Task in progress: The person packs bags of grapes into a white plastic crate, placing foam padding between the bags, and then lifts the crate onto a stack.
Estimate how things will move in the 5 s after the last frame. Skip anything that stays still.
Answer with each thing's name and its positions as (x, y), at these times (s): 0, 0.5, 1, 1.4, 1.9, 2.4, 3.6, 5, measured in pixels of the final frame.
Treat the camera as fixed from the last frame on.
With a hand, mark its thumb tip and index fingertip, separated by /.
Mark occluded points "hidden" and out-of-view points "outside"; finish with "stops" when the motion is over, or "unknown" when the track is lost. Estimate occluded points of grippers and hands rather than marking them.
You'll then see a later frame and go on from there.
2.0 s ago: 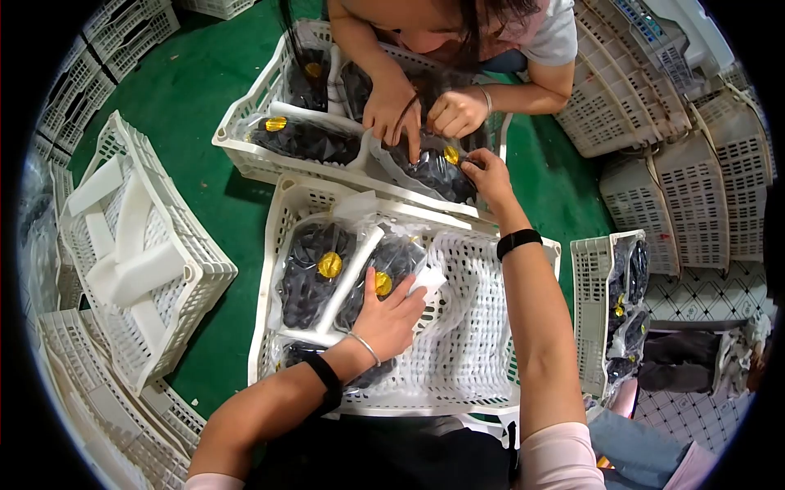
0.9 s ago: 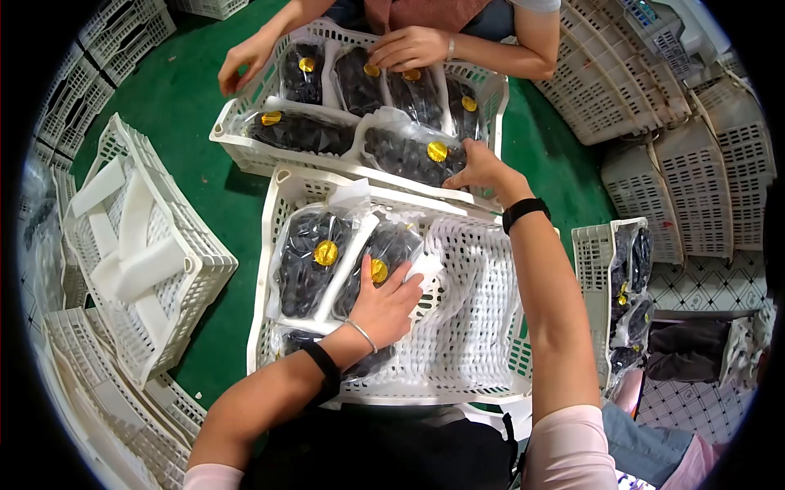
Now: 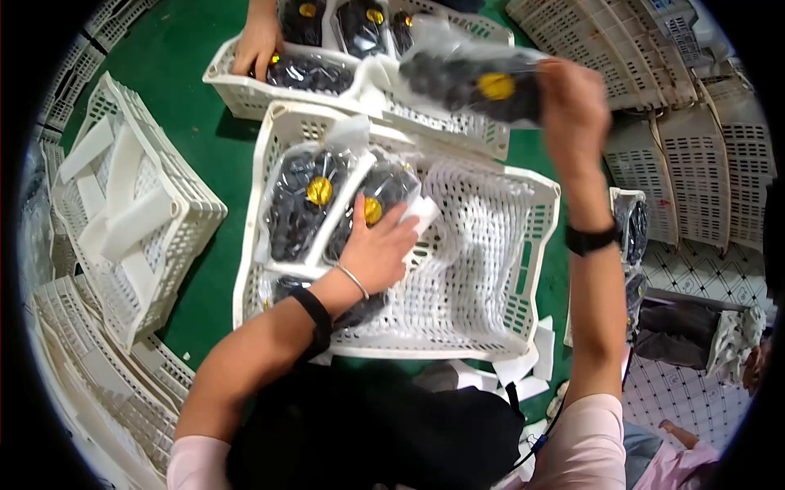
bag of dark grapes: (472, 83) (488, 289) (474, 246) (465, 247) (445, 317) stops
bag of dark grapes: (408, 29) (408, 29) (408, 29) (408, 29) (408, 29) (408, 29) (408, 29) (443, 43)
white foam divider strip: (421, 214) (435, 222) (444, 222) (436, 230) (439, 231) (439, 223) (429, 219) (420, 204)
right hand: (550, 80)/(547, 75) (523, 251)/(520, 245) (478, 233)/(508, 220) (459, 242)/(491, 214) (464, 334)/(446, 295) (464, 321)/(456, 290) (434, 100)/(436, 101) (467, 45)/(468, 46)

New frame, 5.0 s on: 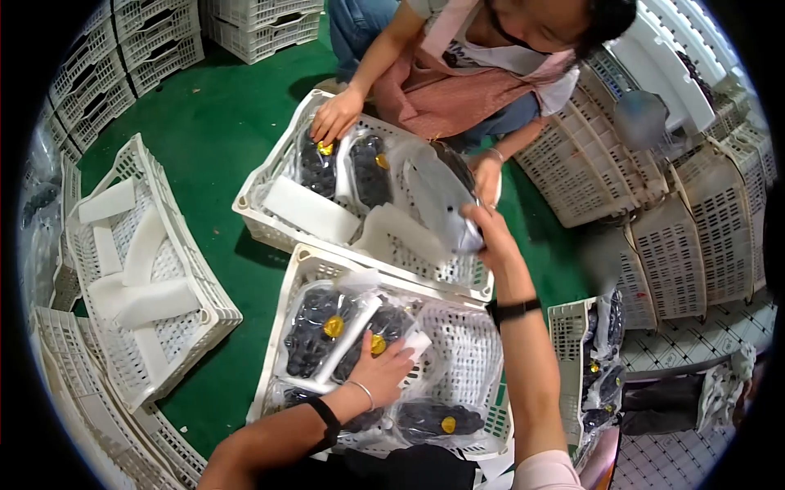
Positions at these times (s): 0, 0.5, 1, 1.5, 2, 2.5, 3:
bag of dark grapes: (442, 196) (394, 366) (416, 402) (428, 413) (374, 363) (467, 338) (511, 272)
white foam divider strip: (417, 344) hidden hidden hidden hidden (406, 378) (406, 378)
left hand: (401, 390)/(411, 364) (369, 375)/(413, 356) (439, 442)/(437, 386) (448, 450)/(435, 388) (305, 380)/(373, 363) (152, 307)/(122, 288) unknown
right hand: (462, 212)/(463, 205) (442, 432)/(452, 406) (463, 440)/(470, 423) (479, 440)/(492, 421) (480, 445)/(481, 377) (476, 414)/(469, 365) (539, 344)/(516, 286)

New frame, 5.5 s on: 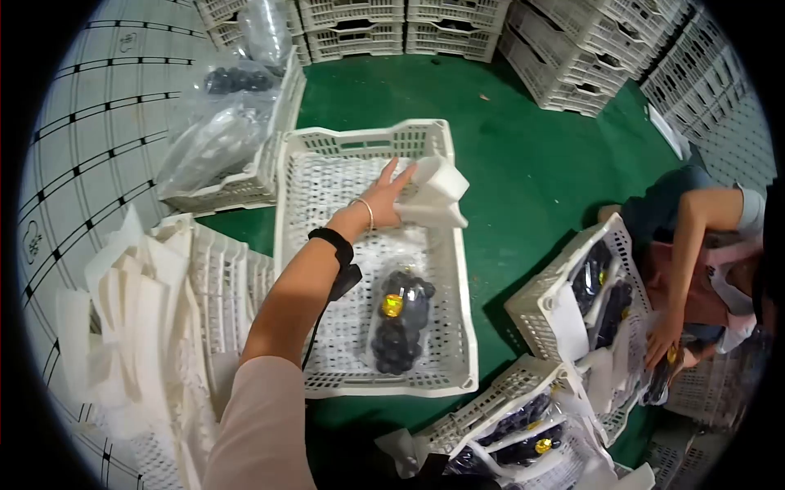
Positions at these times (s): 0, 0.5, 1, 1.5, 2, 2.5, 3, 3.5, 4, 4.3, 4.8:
white foam divider strip: (540, 465) (540, 465) (540, 465) (540, 465) (540, 465) (550, 465) (557, 448) stops
white foam pieces: hidden (462, 141) (574, 432) (178, 433) hidden hidden hidden hidden hidden hidden hidden

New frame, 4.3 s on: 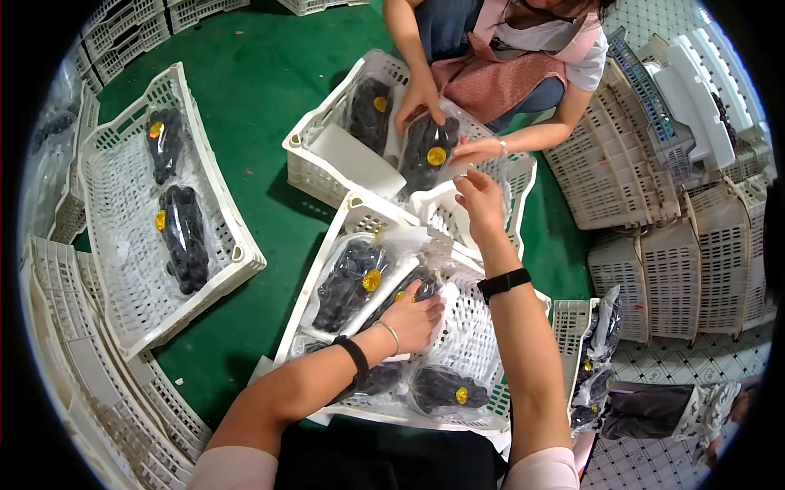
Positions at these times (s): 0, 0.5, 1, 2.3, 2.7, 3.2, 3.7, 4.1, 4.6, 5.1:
bag of dark grapes: (428, 153) (428, 153) (459, 175) (453, 319) (455, 325) (456, 326) (461, 328) (452, 325) (459, 336) (459, 336)
bag of dark grapes: (370, 114) (370, 114) (370, 114) (370, 114) (370, 114) (370, 114) (370, 114) (370, 114) (457, 251) (417, 276)
white foam divider strip: (448, 300) (453, 298) (458, 304) (497, 337) (497, 337) (497, 337) (497, 337) (497, 337) (497, 337) hidden
left hand: (429, 333)/(435, 316) (429, 333)/(435, 318) (427, 334)/(434, 318) (442, 339)/(464, 316) (431, 338)/(452, 324) (439, 340)/(450, 333) (438, 342)/(446, 335) (427, 363)/(430, 352) (432, 353)/(434, 348) (464, 292)/(462, 294)
right hand: (455, 178)/(463, 172) (469, 184)/(475, 184) (483, 181)/(460, 172) (449, 330)/(460, 316) (474, 325)/(469, 324) (472, 320)/(469, 322) (478, 318)/(482, 318) (474, 314)/(477, 313) (495, 323)/(496, 307) (474, 345)/(481, 320)

